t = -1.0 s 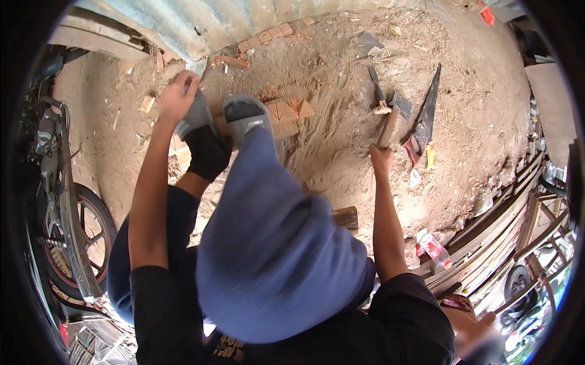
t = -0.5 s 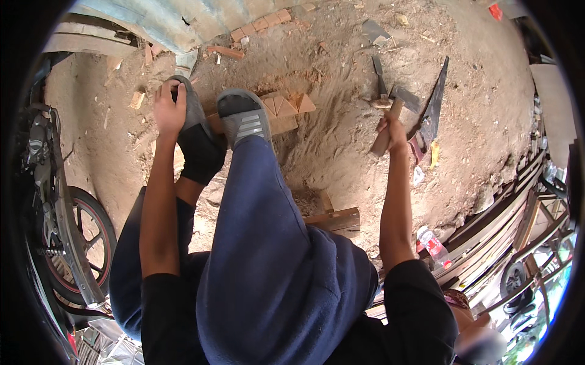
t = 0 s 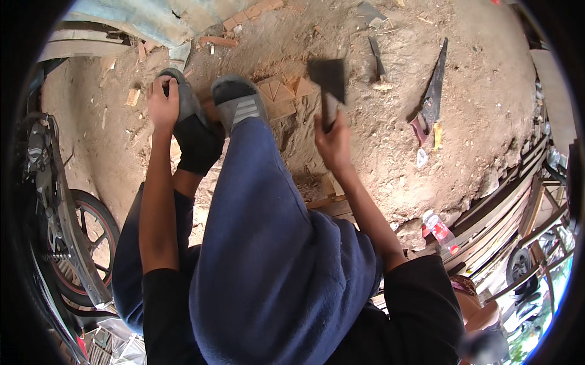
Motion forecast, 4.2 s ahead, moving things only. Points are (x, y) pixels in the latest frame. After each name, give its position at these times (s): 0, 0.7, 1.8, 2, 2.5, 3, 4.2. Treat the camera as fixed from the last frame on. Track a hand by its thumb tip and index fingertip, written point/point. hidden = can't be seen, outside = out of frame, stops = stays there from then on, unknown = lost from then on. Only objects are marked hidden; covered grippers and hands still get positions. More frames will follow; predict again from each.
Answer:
hatchet with wooden handle: (328, 99) (328, 98) (318, 137) (320, 120) (333, 68) (319, 111) (310, 119)
small wooden offcut: (304, 87) (304, 87) (304, 87) (299, 89) (298, 54) stops
left hand: (173, 80)/(169, 78) (166, 82)/(163, 80) (165, 85)/(163, 83) (163, 84)/(161, 82) (166, 82)/(164, 81) (162, 83)/(161, 81) (144, 131)/(139, 144)
right hand: (316, 118)/(328, 116) (314, 118)/(320, 119) (319, 161)/(322, 159) (324, 146)/(327, 143) (321, 79)/(325, 80) (311, 128)/(315, 125) (302, 137)/(305, 138)

